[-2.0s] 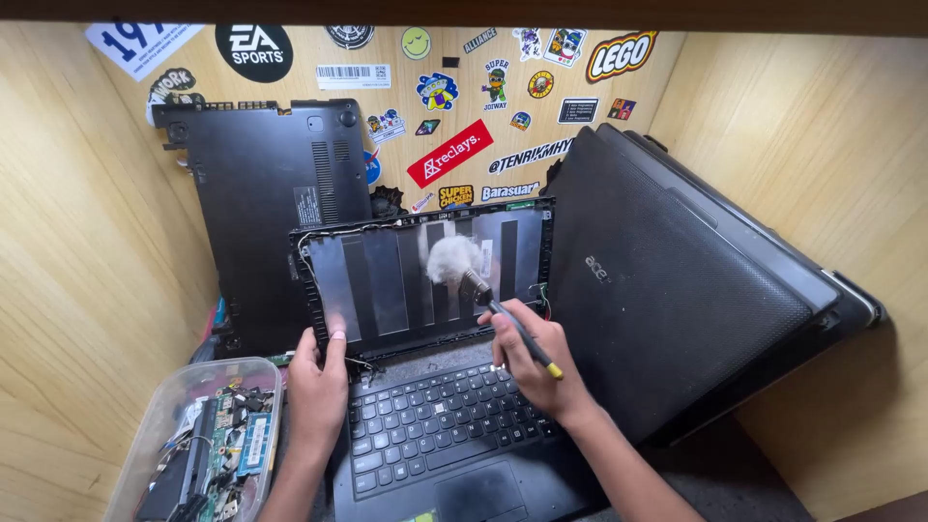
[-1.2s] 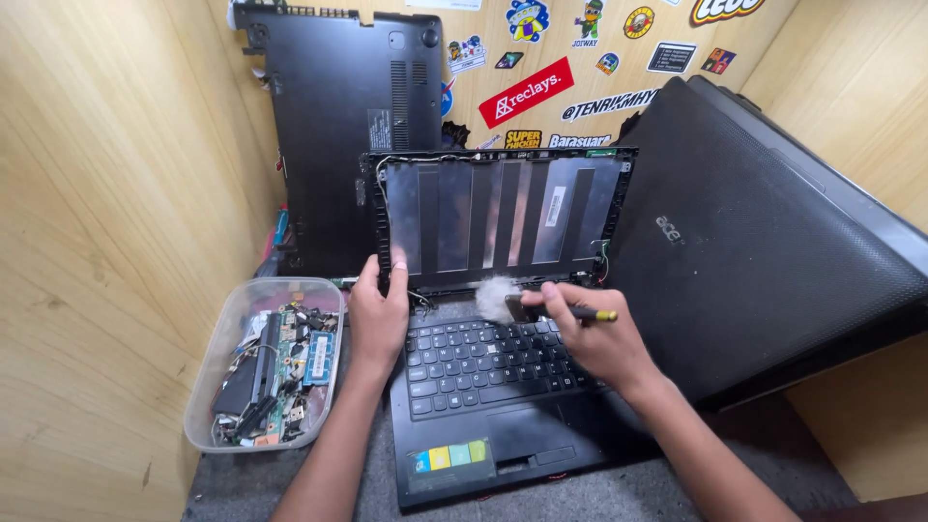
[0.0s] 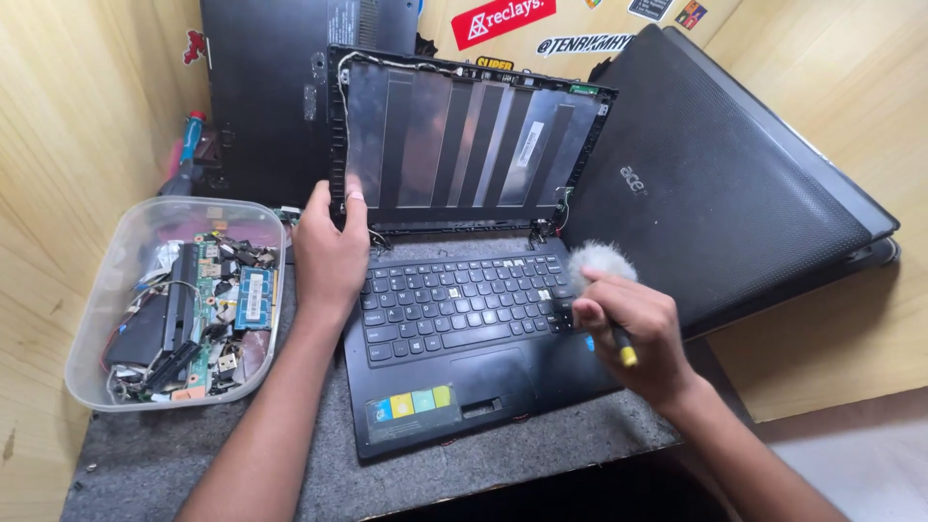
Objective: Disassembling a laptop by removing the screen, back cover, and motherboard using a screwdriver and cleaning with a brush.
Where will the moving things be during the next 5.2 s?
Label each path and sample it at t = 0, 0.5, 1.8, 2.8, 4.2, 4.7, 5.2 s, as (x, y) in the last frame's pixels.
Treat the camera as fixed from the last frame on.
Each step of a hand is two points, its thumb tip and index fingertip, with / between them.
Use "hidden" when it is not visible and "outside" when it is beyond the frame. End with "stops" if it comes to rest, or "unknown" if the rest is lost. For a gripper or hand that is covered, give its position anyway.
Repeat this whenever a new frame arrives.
brush with white bristles and yellow-tipped black handle: (610, 307) (614, 383) (644, 388) (630, 378) (609, 362) (614, 359) (613, 353)
left hand: (347, 188)/(361, 210) (353, 181)/(346, 222) (355, 179)/(356, 218) (352, 186)/(348, 217) (348, 195)/(357, 202) stops
right hand: (575, 302)/(581, 332) (534, 401)/(539, 373) (563, 389)/(565, 381) (565, 378)/(568, 372) (560, 367)/(544, 365) (559, 369)/(544, 364) (553, 361)/(543, 351)

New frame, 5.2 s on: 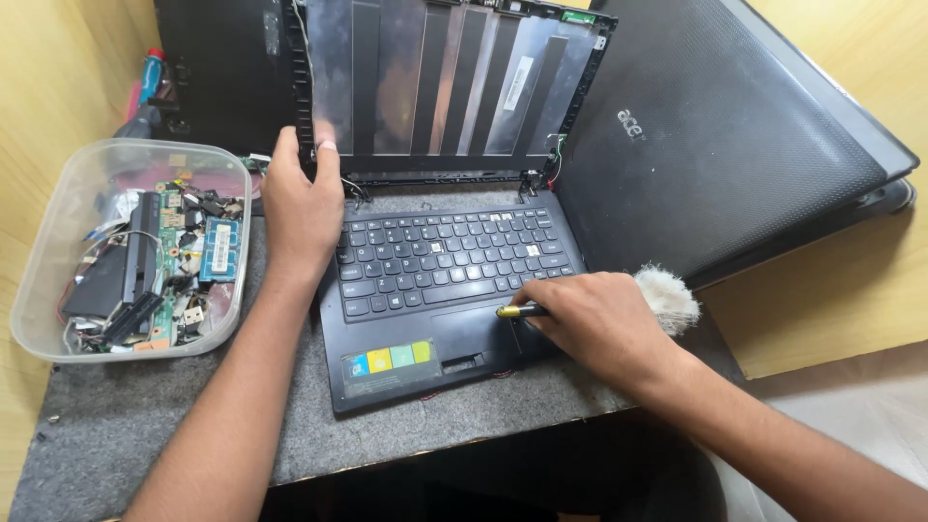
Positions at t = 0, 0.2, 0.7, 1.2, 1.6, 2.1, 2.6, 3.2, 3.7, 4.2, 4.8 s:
brush with white bristles and yellow-tipped black handle: (597, 306) (605, 330) (622, 326) (622, 329) (615, 327) (598, 321) (611, 331) (612, 335) (639, 352) (599, 316) (599, 317)
left hand: (316, 142)/(326, 153) (314, 141)/(323, 152) (321, 127)/(311, 166) (320, 130)/(313, 166) (314, 145)/(321, 152) (315, 147)/(323, 158) (320, 128)/(313, 167) (316, 140)/(328, 150) (316, 131)/(321, 162) (317, 127)/(317, 166) (316, 126)/(323, 157)
right hand: (535, 314)/(525, 305) (548, 334)/(547, 333) (550, 336)/(547, 328) (564, 351)/(547, 328) (558, 329)/(547, 328) (541, 326)/(533, 325) (535, 330)/(560, 335) (554, 337)/(542, 337) (555, 363)/(588, 365) (536, 314)/(521, 310) (526, 317)/(543, 325)

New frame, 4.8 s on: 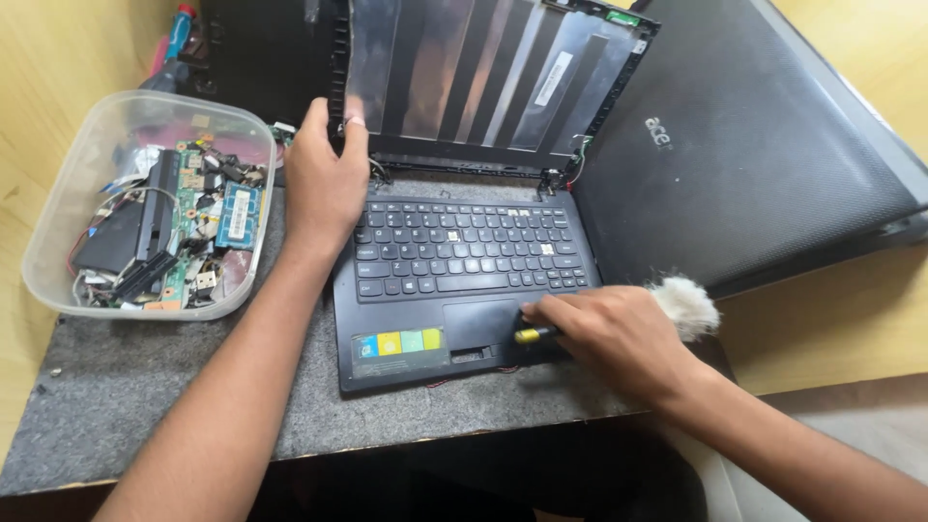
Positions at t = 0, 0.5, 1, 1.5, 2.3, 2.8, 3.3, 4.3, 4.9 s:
brush with white bristles and yellow-tipped black handle: (616, 323) (650, 350) (647, 346) (620, 326) (623, 324) (610, 303) (660, 359) (607, 312) (645, 336)
right hand: (542, 317)/(559, 326) (586, 350)/(574, 355) (576, 349)/(567, 341) (551, 317)/(548, 314) (551, 324)/(546, 317) (540, 308)/(533, 293) (585, 358)/(581, 354) (540, 308)/(535, 300) (591, 334)/(562, 331)

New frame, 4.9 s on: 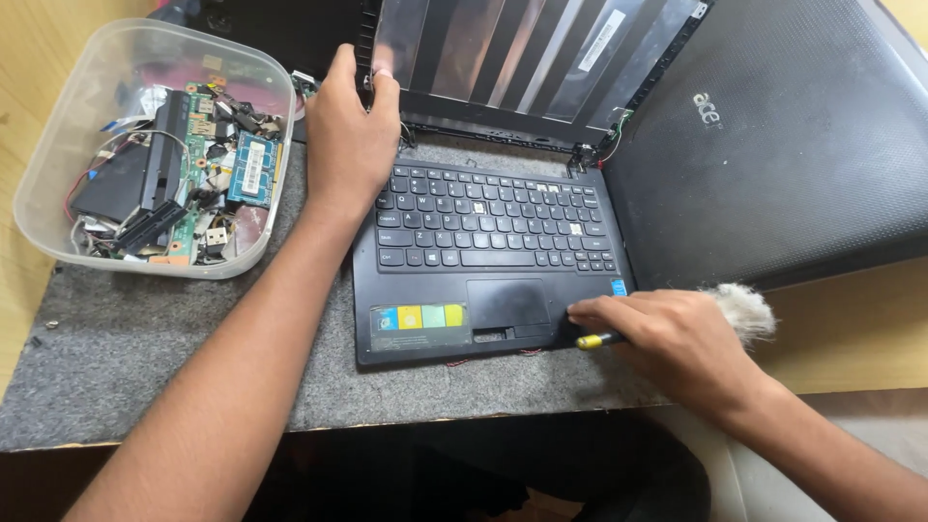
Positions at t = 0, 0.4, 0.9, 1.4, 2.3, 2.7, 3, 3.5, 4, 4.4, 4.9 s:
brush with white bristles and yellow-tipped black handle: (673, 328) (674, 329) (642, 299) (686, 352) (688, 350) (653, 306) (693, 345) (650, 317) (677, 350) (664, 327) (684, 339)
right hand: (614, 322)/(584, 317) (578, 333)/(614, 338) (555, 296)/(578, 298) (607, 349)/(601, 344) (614, 343)/(593, 332) (573, 297)/(572, 292) (632, 337)/(598, 328) (573, 313)/(570, 302) (611, 348)/(579, 333) (601, 321)/(588, 325) (618, 336)/(608, 338)

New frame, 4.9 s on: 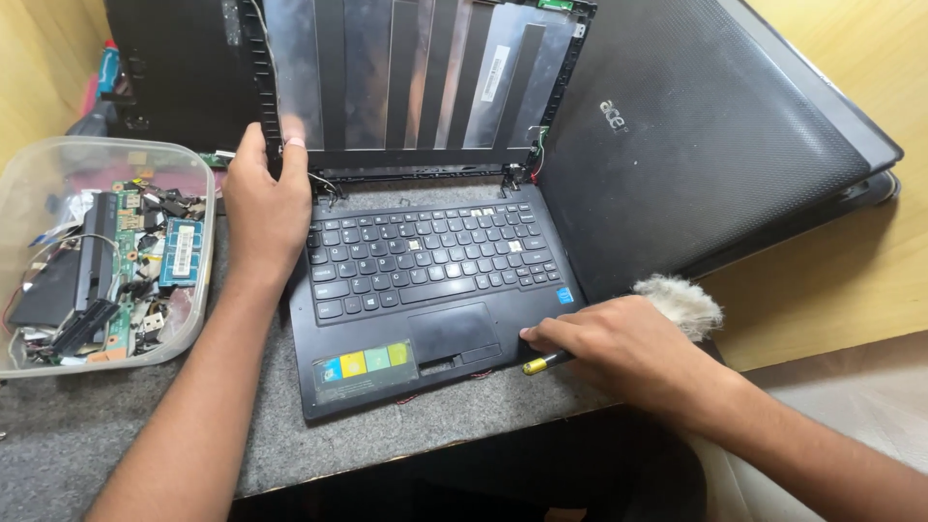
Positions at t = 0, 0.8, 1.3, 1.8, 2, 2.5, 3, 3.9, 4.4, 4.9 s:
brush with white bristles and yellow-tipped black handle: (621, 336) (443, 245) (479, 275) (521, 268) (618, 267) (706, 315) (651, 332) (634, 330) (633, 333) (641, 334)
partly disassembled black laptop: (423, 203) (434, 203) (439, 203) (421, 207) (432, 222) (452, 263) (432, 290) (435, 148) (353, 77) (370, 132)
left hand: (288, 142)/(294, 161) (284, 120)/(286, 164) (287, 122)/(294, 151) (414, 36)/outside (401, 58)/(383, 23) (501, 355)/(447, 273) (467, 376)/(475, 295) (455, 118)/(459, 102) outside (254, 157)/(222, 180)
right hand: (560, 344)/(550, 347) (401, 188)/(426, 247) (431, 229)/(466, 268) (538, 295)/(508, 275) (639, 326)/(601, 288) (737, 395)/(679, 347) (713, 371)/(645, 347) (702, 312)/(640, 325) (694, 311)/(635, 328) (716, 320)/(641, 336)

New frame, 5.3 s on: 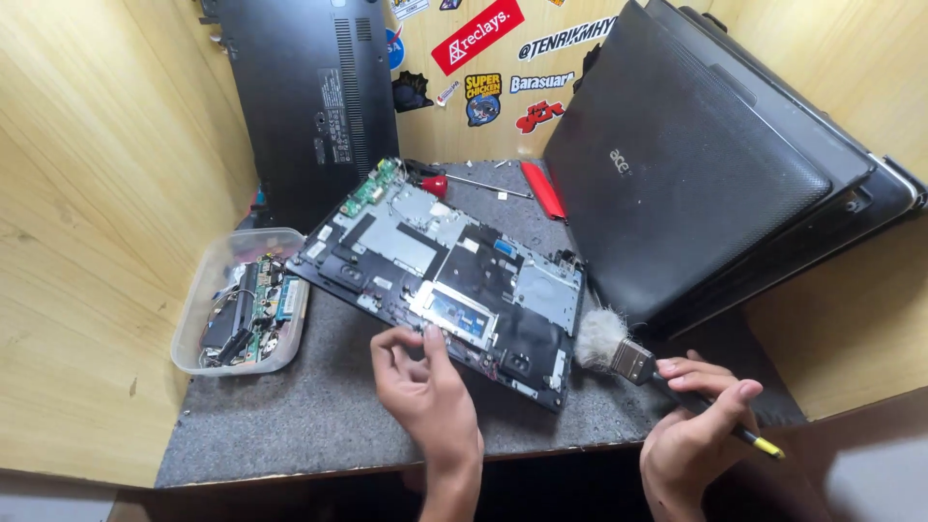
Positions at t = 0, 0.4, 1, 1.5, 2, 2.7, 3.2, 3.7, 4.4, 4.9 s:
brush with white bristles and yellow-tipped black handle: (664, 377) (663, 380) (619, 367) (598, 362) (597, 360) (607, 360) (604, 361) (600, 366) (620, 354) (624, 356)
partly disassembled black laptop: (442, 283) (445, 349) (472, 351) (456, 355) stops
black laptop bottom cover: (319, 101) (319, 101) (319, 101) (319, 101) (319, 101) (324, 110) (360, 68) (423, 80) (424, 99) (415, 104)
left hand: (431, 332)/(421, 348) (441, 419)/(426, 438) (528, 480)/(481, 403) (331, 328)/(317, 271) (316, 290)/(273, 253) (282, 106)/(261, 102) (295, 77)/(274, 68) (425, 67)/(451, 40) (446, 69)/(456, 39) (463, 178)/(462, 169)
right hand: (760, 391)/(678, 397) (752, 396)/(674, 384) (653, 400)/(613, 348) (582, 325)/(562, 330) (577, 329)/(556, 337) (587, 328)/(560, 336) (586, 329)/(559, 338) (585, 331)/(556, 343) (626, 325)/(580, 353) (629, 330)/(584, 356)

